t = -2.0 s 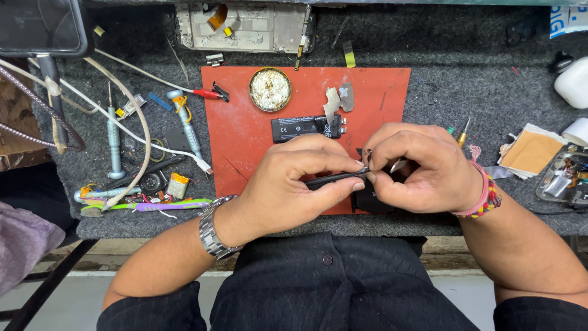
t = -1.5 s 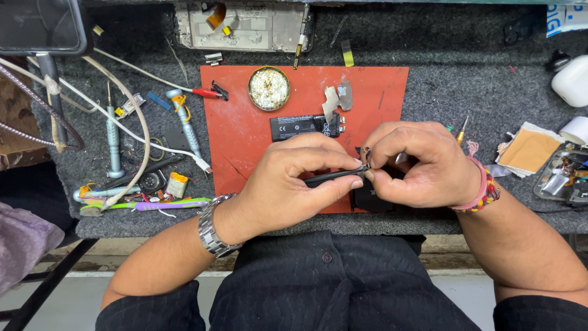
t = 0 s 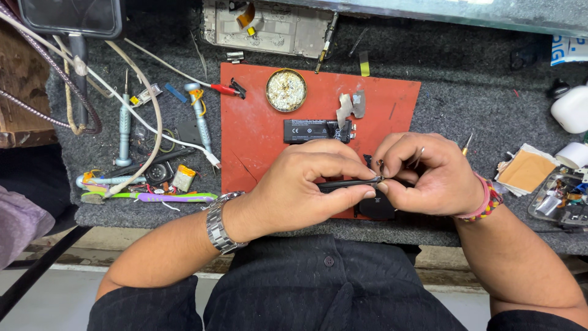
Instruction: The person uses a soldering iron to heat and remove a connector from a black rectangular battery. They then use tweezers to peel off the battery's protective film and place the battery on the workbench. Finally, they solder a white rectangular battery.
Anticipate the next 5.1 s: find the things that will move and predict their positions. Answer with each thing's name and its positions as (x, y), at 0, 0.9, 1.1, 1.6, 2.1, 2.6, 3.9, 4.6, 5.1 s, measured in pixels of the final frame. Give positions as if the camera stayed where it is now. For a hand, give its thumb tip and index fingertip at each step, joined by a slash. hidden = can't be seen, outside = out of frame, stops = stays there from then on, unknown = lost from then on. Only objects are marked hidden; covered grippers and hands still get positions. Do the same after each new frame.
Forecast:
silver-white rectangular battery: (345, 184) (344, 179) (344, 179) (340, 170) (340, 167) (340, 168) (343, 170) stops
metal tweezers: (418, 157) (419, 163) (431, 153) (432, 151) (415, 145) (419, 147) (425, 161) (417, 152) (417, 141)
left hand: (368, 196)/(372, 177) (367, 190)/(370, 172) (365, 193)/(370, 175) (362, 182)/(368, 165) (362, 177)/(365, 160) (362, 179)/(365, 159) (362, 186)/(368, 178) (358, 184)/(360, 195) (359, 185)/(366, 194)
right hand: (384, 188)/(392, 176) (384, 180)/(394, 177) (393, 177)/(402, 162) (394, 184)/(401, 158) (383, 170)/(383, 156) (382, 170)/(383, 166) (379, 172)/(377, 164) (381, 168)/(377, 164) (387, 157)/(375, 162)

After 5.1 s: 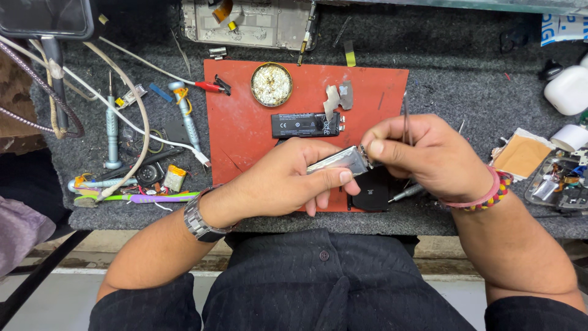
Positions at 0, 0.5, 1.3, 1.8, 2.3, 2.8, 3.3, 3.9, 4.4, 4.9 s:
silver-white rectangular battery: (336, 163) (335, 162) (322, 141) hidden hidden hidden hidden hidden hidden hidden
metal tweezers: (406, 127) (401, 138) (406, 89) (399, 94) (391, 94) (416, 77) (443, 107) (422, 144) (397, 154) (390, 135)
round tin of flux paste: (271, 85) (271, 85) (271, 85) (271, 85) (271, 85) (271, 85) (271, 85) (332, 141) (331, 148) (333, 158)
left hand: (348, 174)/(356, 182) (349, 173)/(354, 181) (343, 156)/(331, 117) unknown
right hand: (376, 144)/(365, 150) (370, 159)/(367, 159) (395, 109)/(395, 76) (394, 112)/(385, 99) (385, 115)/(377, 102) (401, 103)/(396, 90) (439, 109)/(431, 83) (388, 146)/(410, 136) (361, 147)/(379, 146) (370, 144)/(382, 133)

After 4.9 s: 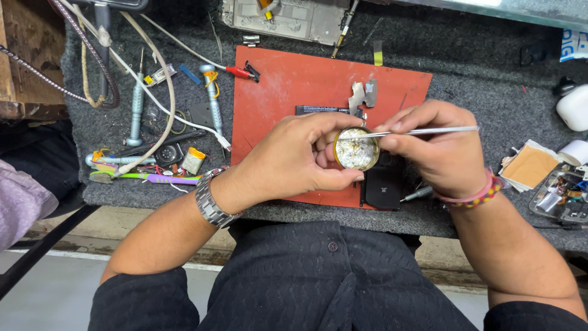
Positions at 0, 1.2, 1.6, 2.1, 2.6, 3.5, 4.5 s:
metal tweezers: (411, 132) (474, 112) (498, 139) (484, 144) (495, 140) (512, 129) (393, 121)
round tin of flux paste: (356, 150) (288, 84) stops
right hand: (390, 140)/(403, 130) (483, 120)/(479, 108) (476, 147)/(491, 132) (455, 147)/(468, 141) (465, 142)/(477, 138) (489, 131)/(496, 120) (392, 149)/(400, 128)

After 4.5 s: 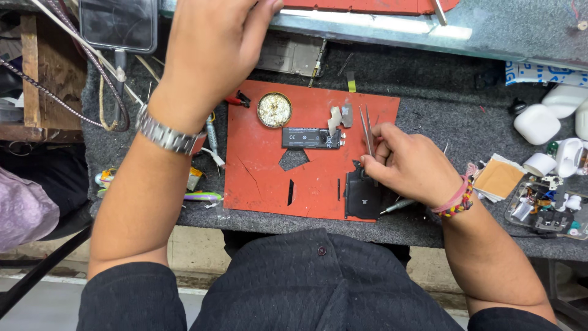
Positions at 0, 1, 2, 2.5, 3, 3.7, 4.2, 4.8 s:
metal tweezers: (368, 138) (362, 139) (357, 134) (360, 143) stops
black-handled soldering iron: hidden hidden hidden (446, 179) (489, 109) (445, 127) (435, 123) (419, 116)
right hand: (368, 162)/(374, 143) (360, 163)/(369, 132) (362, 155)/(370, 144) (367, 199)/(408, 190) (547, 173)/(482, 109) (428, 136)/(451, 134) (420, 131)/(440, 129) (400, 121)/(423, 119)

